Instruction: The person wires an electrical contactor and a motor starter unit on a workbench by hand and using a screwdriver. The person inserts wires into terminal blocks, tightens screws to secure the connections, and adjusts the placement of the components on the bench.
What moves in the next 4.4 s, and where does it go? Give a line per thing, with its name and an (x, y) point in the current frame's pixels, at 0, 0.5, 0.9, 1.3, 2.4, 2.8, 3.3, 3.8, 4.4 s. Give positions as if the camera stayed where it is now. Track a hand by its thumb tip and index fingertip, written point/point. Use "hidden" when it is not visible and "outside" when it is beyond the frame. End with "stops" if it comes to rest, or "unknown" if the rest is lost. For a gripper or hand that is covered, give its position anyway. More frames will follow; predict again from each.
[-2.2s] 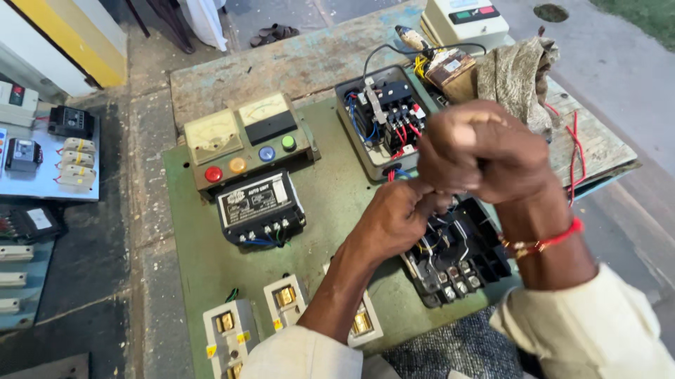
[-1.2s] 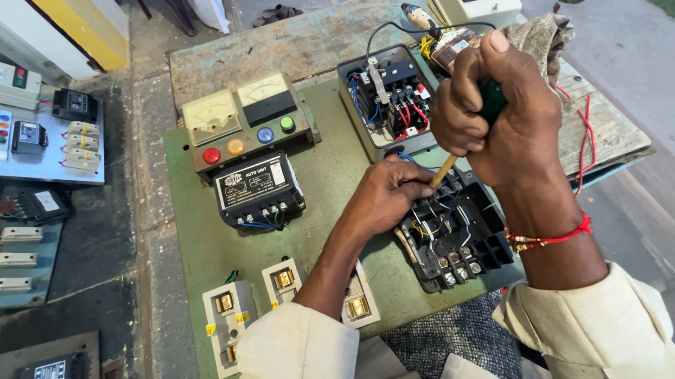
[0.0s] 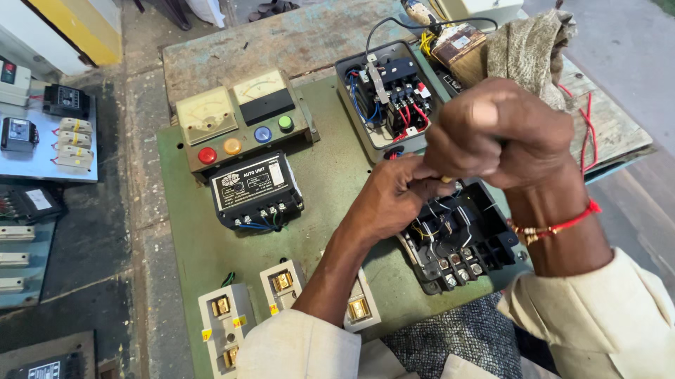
green-handled screwdriver: (456, 168) (463, 154) (456, 164) (457, 170) (457, 157) (496, 148) (535, 139) (566, 132) (508, 178)
left hand: (448, 190)/(461, 175) (442, 189)/(450, 175) (444, 185)/(448, 173) (440, 193)/(447, 181) (403, 176)/(424, 143) (431, 181)/(443, 178) (444, 180)/(462, 173) (395, 213)/(399, 188) (404, 221)/(397, 189)
right hand: (485, 100)/(497, 154) (463, 97)/(470, 142) (483, 74)/(486, 140) (455, 94)/(489, 146) (496, 58)/(488, 128) (440, 111)/(476, 147) (521, 59)/(507, 128) outside/(666, 93) (649, 130)/(584, 168)

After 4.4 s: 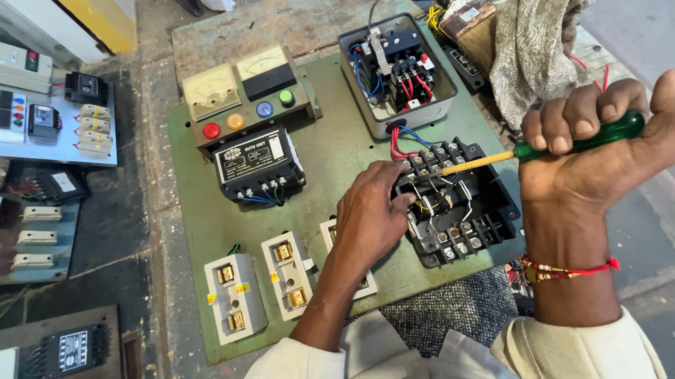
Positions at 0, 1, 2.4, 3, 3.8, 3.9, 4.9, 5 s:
green-handled screwdriver: (519, 153) (504, 146) (524, 122) (510, 135) (465, 130) (462, 129) (466, 125) (464, 133)
left hand: (409, 199)/(403, 166) (413, 204)/(415, 177) (412, 202)/(412, 161) (415, 204)/(413, 170) (416, 205)/(416, 177) (415, 205)/(416, 176) (394, 181)/(397, 156) (392, 174)/(398, 154)
right hand: outside/(602, 140) (644, 80)/(580, 123) outside/(602, 83) (648, 95)/(582, 112) (549, 50)/(511, 89) (542, 48)/(503, 87) (578, 4)/(518, 76) (562, 7)/(507, 75)

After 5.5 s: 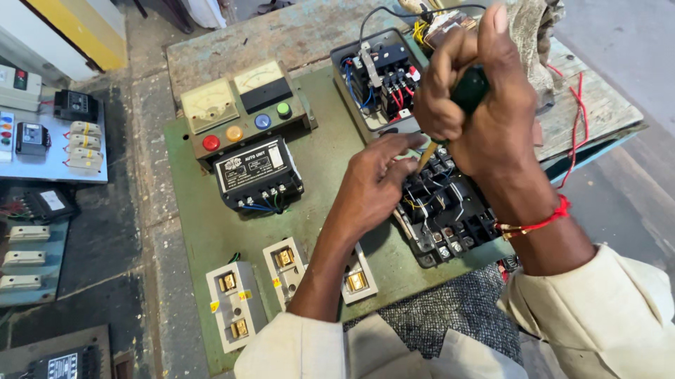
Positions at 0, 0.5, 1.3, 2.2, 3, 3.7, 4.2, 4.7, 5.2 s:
green-handled screwdriver: (443, 133) (434, 140) (434, 134) (383, 139) (398, 135) (409, 130) (397, 133) (405, 132) (408, 134)
left hand: (405, 160)/(420, 140) (424, 162)/(436, 154) (415, 163)/(434, 149) (414, 141)/(394, 154) (429, 142)/(410, 136) (415, 144)/(421, 135) (423, 145)/(410, 140) (418, 148)/(402, 148) (414, 153)/(416, 149)
right hand: (506, 10)/(452, 94) (497, 36)/(434, 93) (484, 7)/(432, 77) (415, 193)/(418, 183) (411, 175)/(413, 163) (412, 176)/(413, 161) (419, 188)/(417, 169) (412, 192)/(411, 172) (412, 189)/(409, 170)

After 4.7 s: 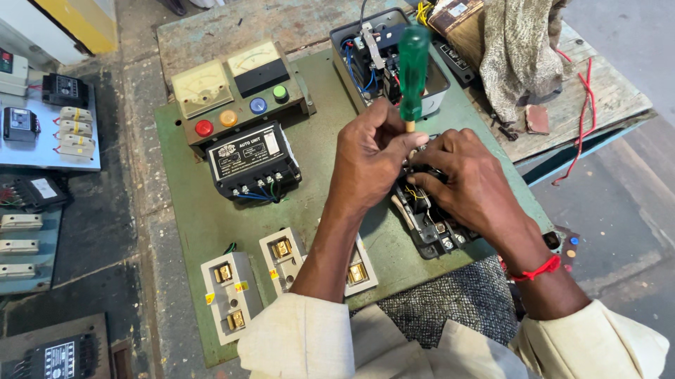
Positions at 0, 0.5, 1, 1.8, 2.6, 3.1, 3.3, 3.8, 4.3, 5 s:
green-handled screwdriver: (410, 119) (414, 122) (376, 138) (328, 126) (362, 140) (346, 152) (340, 158) (339, 172) stops
small metal terminal screw: hidden hidden hidden (399, 161) (399, 160) (400, 166) (399, 168) (410, 148) hidden hidden
left hand: (424, 137)/(407, 137) (420, 142)/(421, 138) (413, 136)/(401, 153) (357, 116)/(356, 141) (385, 140)/(381, 138) (348, 163)/(341, 160) (341, 170)/(333, 169) (332, 183)/(329, 174) (336, 186)/(332, 174) (356, 190)/(355, 161)
right hand: (416, 182)/(416, 161) (416, 179)/(413, 159) (417, 181)/(412, 164) (413, 181)/(412, 162) (417, 179)/(408, 163) (415, 182)/(409, 165) (416, 184)/(410, 166) (418, 156)/(420, 144) (362, 180)/(365, 169) (416, 191)/(423, 186)

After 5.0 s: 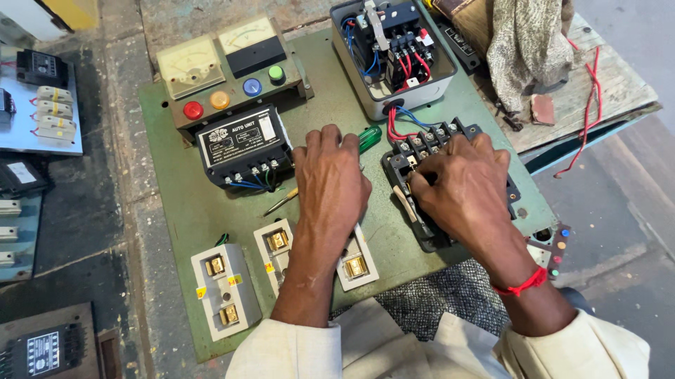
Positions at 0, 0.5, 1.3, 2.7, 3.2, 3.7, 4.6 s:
green-handled screwdriver: (340, 158) (327, 168) stops
small reddish sandpaper piece: (542, 109) (542, 109) (542, 109) (506, 140) (459, 173) (458, 188) (428, 163)
left hand: (353, 174)/(352, 144) (388, 169)/(398, 152) (403, 171)/(411, 167) (418, 178)/(415, 155) (430, 173)/(430, 173) (434, 179)/(438, 170) (432, 214)/(412, 182)
right hand: (416, 176)/(423, 171) (420, 178)/(422, 170) (421, 179)/(424, 170) (535, 137)/(517, 124) (490, 166)/(458, 163) (478, 165)/(450, 186) (425, 170)/(429, 165)

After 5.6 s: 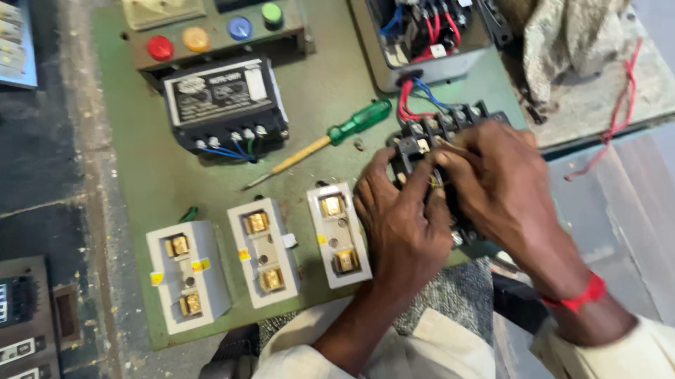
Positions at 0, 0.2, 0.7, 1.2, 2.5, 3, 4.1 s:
small reddish sandpaper piece: (454, 147) (456, 148) (448, 139) (442, 142) (445, 139) (452, 157) (443, 158)
right hand: (443, 160)/(459, 155) (439, 152)/(458, 149) (440, 149)/(458, 148) (437, 155)/(452, 153) (436, 148)/(455, 147) (459, 160)/(467, 154) (445, 160)/(451, 150)

